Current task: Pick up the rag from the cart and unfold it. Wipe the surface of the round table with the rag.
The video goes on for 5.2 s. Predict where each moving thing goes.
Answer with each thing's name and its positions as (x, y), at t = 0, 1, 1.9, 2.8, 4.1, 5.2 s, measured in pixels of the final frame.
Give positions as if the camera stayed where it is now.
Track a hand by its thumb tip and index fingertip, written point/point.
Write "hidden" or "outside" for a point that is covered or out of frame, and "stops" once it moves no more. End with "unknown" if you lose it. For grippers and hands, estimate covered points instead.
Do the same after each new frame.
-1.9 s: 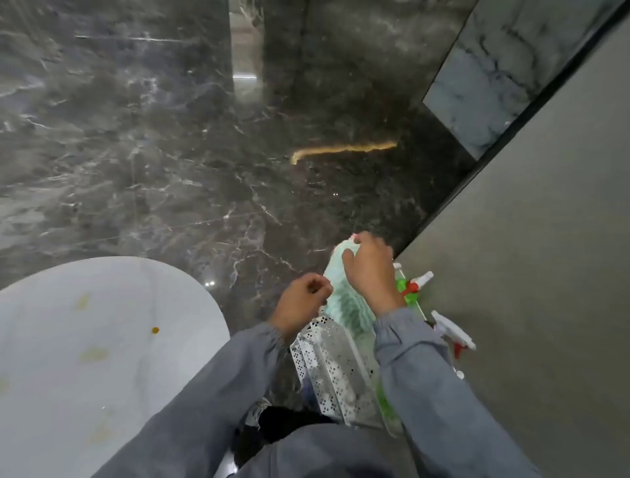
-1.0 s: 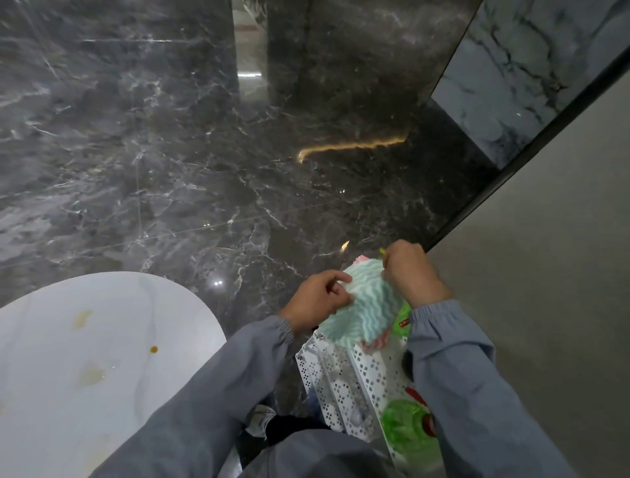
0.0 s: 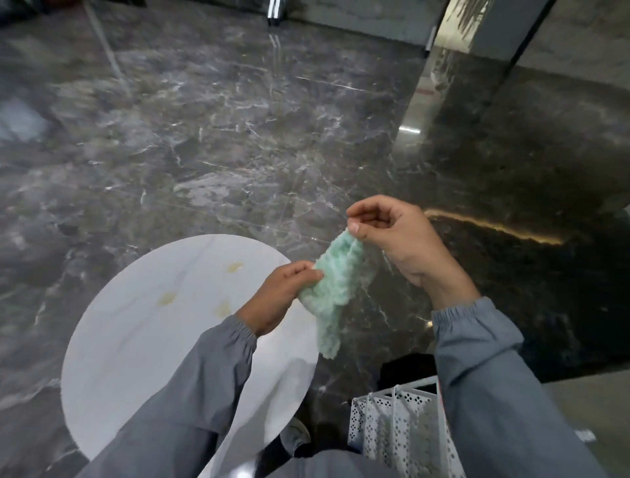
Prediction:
green and white striped rag: (335, 284) (153, 307) (131, 369) (153, 387) (202, 405) (171, 433)
left hand: (323, 275)/(324, 285) (103, 273)/(113, 286) (82, 420)/(71, 397) (95, 395)/(109, 412) (176, 435)/(168, 429) outside
right hand: (351, 231)/(351, 215) (190, 300)/(183, 296) (169, 336)/(163, 325) (174, 338)/(182, 345) (205, 421)/(193, 396) (172, 459)/(157, 435)

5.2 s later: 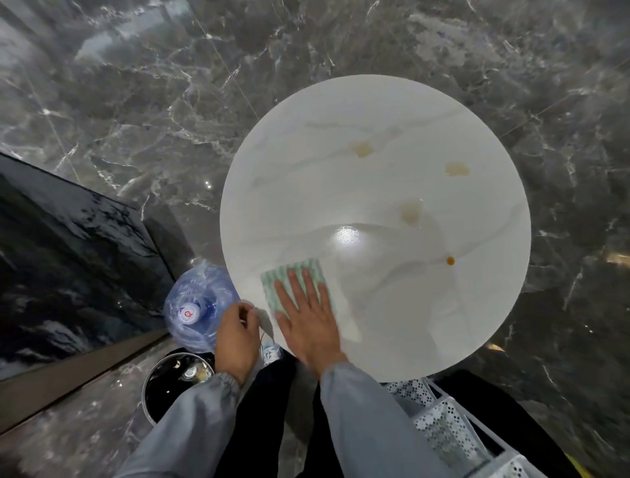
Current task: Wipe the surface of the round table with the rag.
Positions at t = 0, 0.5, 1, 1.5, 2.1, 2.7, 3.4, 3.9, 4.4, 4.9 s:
green and white striped rag: (295, 290) (334, 261) (448, 267) (447, 289) (401, 277) (374, 230) (378, 165) (277, 255) (257, 295) (273, 303)
left hand: (253, 312)/(255, 316) (269, 318)/(270, 319) (321, 314)/(318, 323) (275, 302)/(251, 282) (292, 307)/(254, 275) (265, 288)/(256, 259) (278, 281)/(252, 240) (235, 287)/(225, 269) (241, 326)/(239, 318) (234, 308)/(233, 305)
right hand: (284, 312)/(285, 280) (318, 279)/(325, 249) (425, 273)/(444, 251) (428, 295)/(445, 269) (391, 295)/(394, 264) (366, 248)/(366, 219) (367, 181)/(368, 154) (284, 275)/(263, 255) (264, 321)/(240, 306) (275, 332)/(256, 309)

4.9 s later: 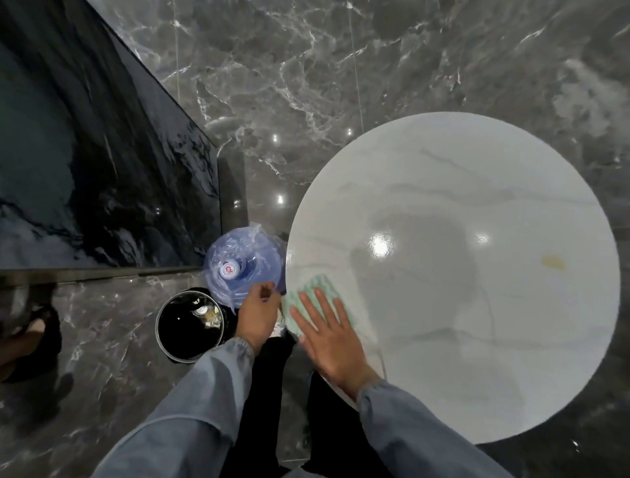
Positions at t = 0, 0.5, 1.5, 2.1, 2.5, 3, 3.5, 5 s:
green and white striped rag: (314, 306) (341, 336) (356, 368) (459, 360) (570, 376) (555, 325) (510, 250) (544, 204)
left hand: (278, 293)/(277, 289) (299, 293)/(280, 274) (321, 340)/(332, 325) (368, 357)/(373, 300) (394, 353)/(406, 297) (393, 358)/(407, 299) (392, 355)/(405, 295) (404, 321)/(430, 261)
right hand: (304, 333)/(297, 304) (329, 358)/(334, 326) (337, 385)/(353, 356) (434, 363)/(459, 344) (540, 372)/(568, 360) (532, 331)/(552, 310) (491, 266)/(499, 242) (527, 218)/(539, 196)

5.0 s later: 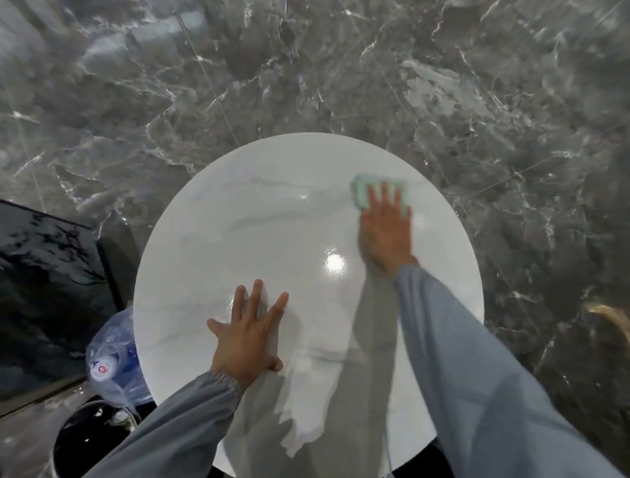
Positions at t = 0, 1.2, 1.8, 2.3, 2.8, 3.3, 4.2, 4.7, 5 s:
green and white striped rag: (379, 195) (347, 149) (203, 173) (149, 300) (166, 361) (202, 382) (285, 301) (203, 385) (171, 355)
left hand: (284, 361)/(284, 290) (235, 388)/(232, 318) (221, 380)/(211, 327) (145, 371)/(139, 354) (130, 386)/(125, 373) (155, 400)/(156, 379) (165, 412)/(172, 378) (158, 418)/(156, 400) (134, 411)/(131, 398)
right hand: (370, 213)/(374, 189) (323, 161)/(336, 142) (200, 195)/(193, 171) (159, 322)/(137, 303) (166, 395)/(141, 377) (192, 419)/(172, 391) (274, 325)/(276, 292) (197, 421)/(176, 391) (163, 385)/(145, 355)

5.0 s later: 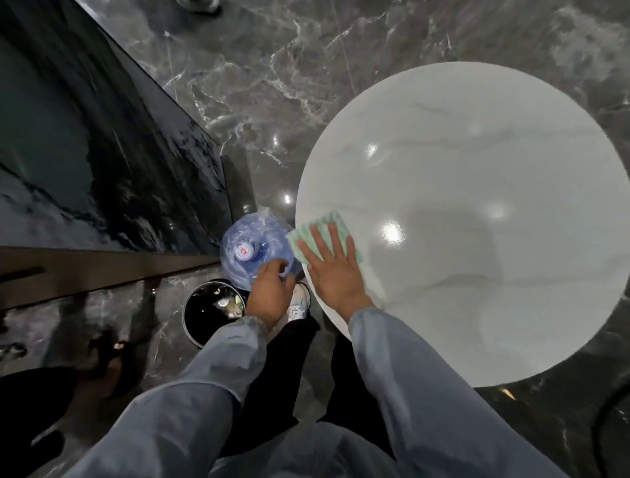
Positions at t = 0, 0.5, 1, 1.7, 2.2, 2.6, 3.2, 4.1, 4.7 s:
green and white striped rag: (323, 242) (328, 262) (350, 287) (431, 306) (403, 312) (416, 296) (469, 298) (502, 292) (439, 262)
left hand: (292, 276)/(287, 267) (304, 263)/(299, 260) (309, 270)/(302, 255) (334, 294)/(336, 263) (348, 293)/(355, 264) (358, 292)/(364, 263) (381, 307)/(394, 281) (387, 287)/(403, 262) (398, 273)/(404, 249)
right hand: (313, 264)/(304, 238) (314, 286)/(309, 259) (334, 307)/(338, 279) (413, 318)/(430, 292) (388, 333)/(398, 303) (394, 315)/(408, 285) (444, 308)/(465, 282) (482, 305)/(506, 280) (422, 286)/(434, 269)

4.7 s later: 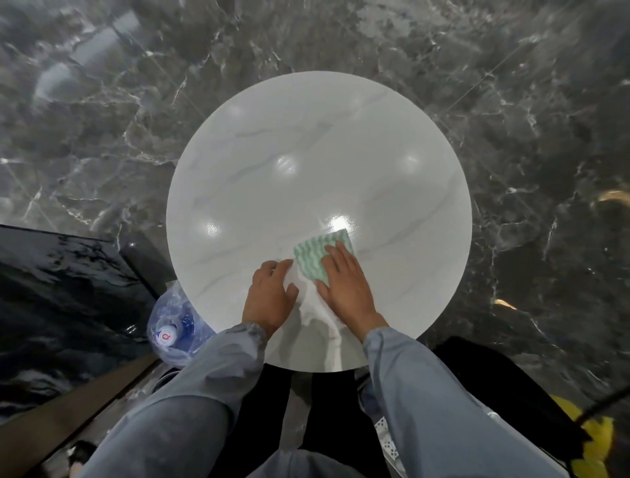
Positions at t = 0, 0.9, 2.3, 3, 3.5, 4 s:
green and white striped rag: (324, 255) (316, 247) (318, 245) (315, 249) (306, 240) (312, 228)
left hand: (290, 287)/(287, 262) (298, 274)/(295, 250) (268, 283)/(271, 267) (264, 283)/(269, 268) (260, 284)/(264, 269) (248, 288)/(251, 272)
right hand: (320, 283)/(324, 263) (326, 261)/(324, 262) (331, 266)/(321, 247) (328, 241)/(332, 236) (302, 258)/(305, 253) (295, 252)/(308, 225)

